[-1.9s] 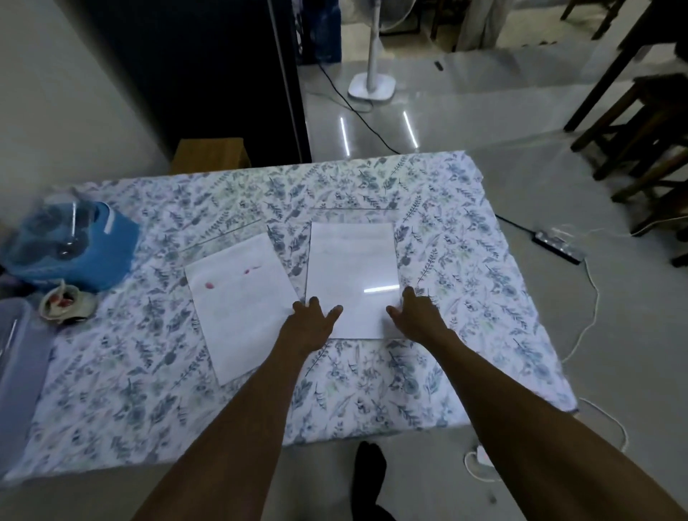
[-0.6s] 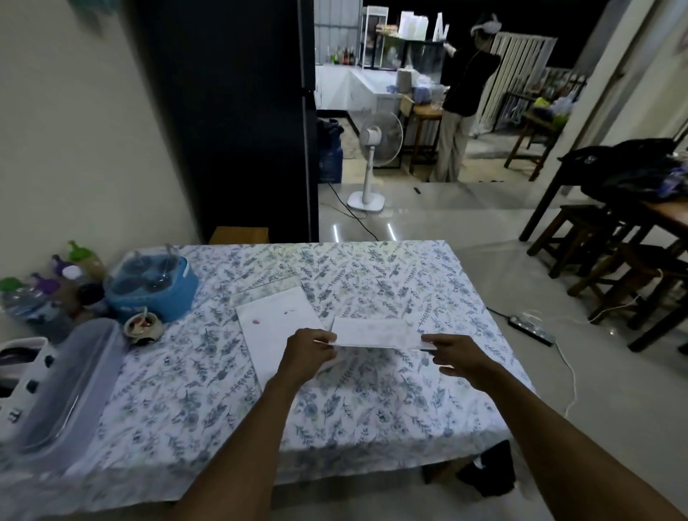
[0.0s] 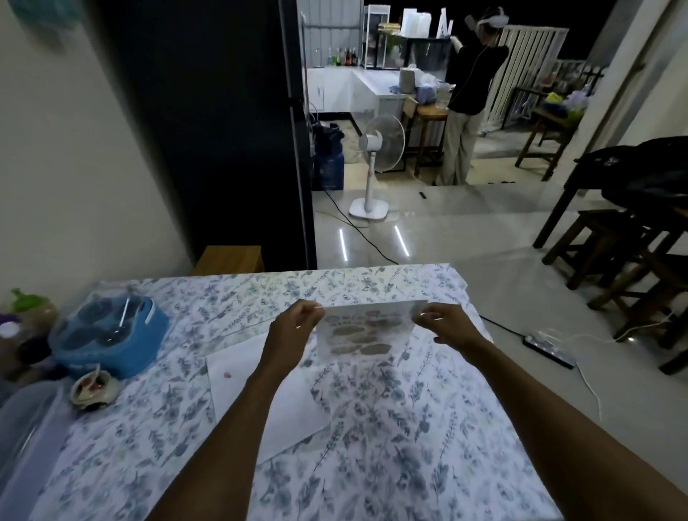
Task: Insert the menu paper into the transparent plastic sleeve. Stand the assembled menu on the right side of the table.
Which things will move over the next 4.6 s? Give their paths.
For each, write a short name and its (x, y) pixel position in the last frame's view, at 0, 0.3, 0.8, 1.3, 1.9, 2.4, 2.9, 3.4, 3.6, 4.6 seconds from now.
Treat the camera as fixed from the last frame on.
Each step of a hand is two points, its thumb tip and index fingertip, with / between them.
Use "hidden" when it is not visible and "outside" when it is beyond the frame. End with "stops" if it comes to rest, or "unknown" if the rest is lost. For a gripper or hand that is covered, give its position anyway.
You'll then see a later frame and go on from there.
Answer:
Thai menu in clear stand: (363, 331) (364, 313) (358, 301) (359, 304) stops
Chinese food menu in clear stand: (263, 395) (263, 395) (263, 395) (263, 395) (263, 395) (249, 395) (247, 414) (243, 420) (241, 393) (240, 331)
left hand: (323, 309)/(324, 313) (322, 281)/(321, 282) (327, 279)/(318, 274) (327, 312)/(319, 303) (226, 399)/(221, 391) (197, 419)/(203, 410) (191, 432)/(191, 428) (178, 443)/(180, 433) (181, 410)/(182, 408) (197, 335)/(199, 336)
right hand: (414, 315)/(416, 316) (399, 299)/(405, 302) (390, 297)/(395, 301) (386, 312)/(398, 311) (303, 399)/(329, 401) (272, 407)/(301, 409) (306, 427)/(293, 419) (311, 413)/(308, 411) (295, 385)/(297, 392) (283, 316)/(286, 316)

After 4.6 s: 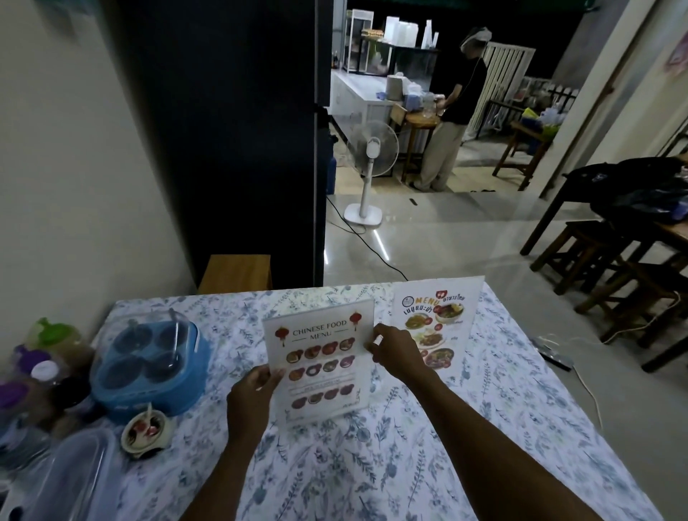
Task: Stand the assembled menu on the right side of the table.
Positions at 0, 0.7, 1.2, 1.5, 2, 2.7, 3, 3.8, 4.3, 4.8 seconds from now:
Thai menu in clear stand: (435, 328) (435, 328) (435, 328) (435, 328) (435, 328) (423, 332) (424, 332) (494, 275) (475, 249) (462, 252)
left hand: (282, 371)/(282, 372) (286, 384)/(286, 384) (287, 387)/(287, 387) (292, 399)/(270, 413) (384, 390)/(358, 394) (410, 372)/(385, 364) (405, 374)/(390, 376) (471, 304)/(460, 301) (458, 276)/(451, 280) (450, 279)/(443, 279)
right hand: (368, 345)/(372, 345) (364, 348)/(368, 346) (363, 353)/(368, 351) (364, 364)/(375, 353) (425, 382)/(439, 367) (458, 375)/(459, 360) (459, 369)/(461, 368) (524, 311)/(526, 313) (499, 279)/(500, 278) (490, 283)/(490, 287)

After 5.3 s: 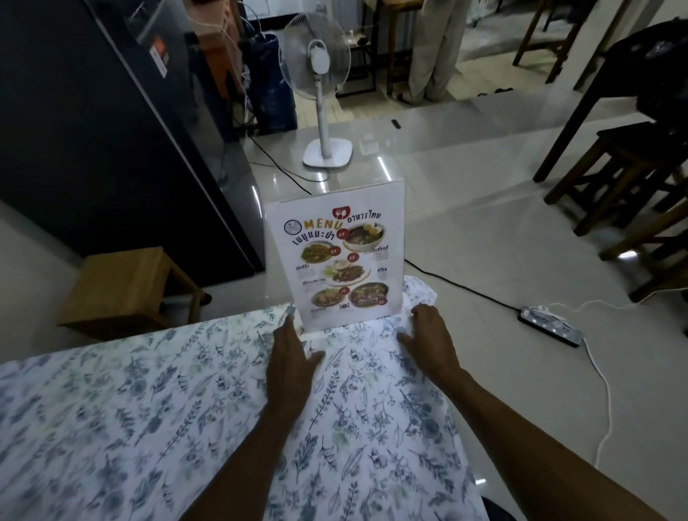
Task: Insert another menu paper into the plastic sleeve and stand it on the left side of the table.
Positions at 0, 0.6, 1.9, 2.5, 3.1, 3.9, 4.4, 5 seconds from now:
left hand: (324, 356)/(291, 319) outside/(202, 500) outside outside outside outside outside outside
right hand: (397, 337)/(412, 322) (292, 497)/(316, 456) outside outside outside outside outside outside

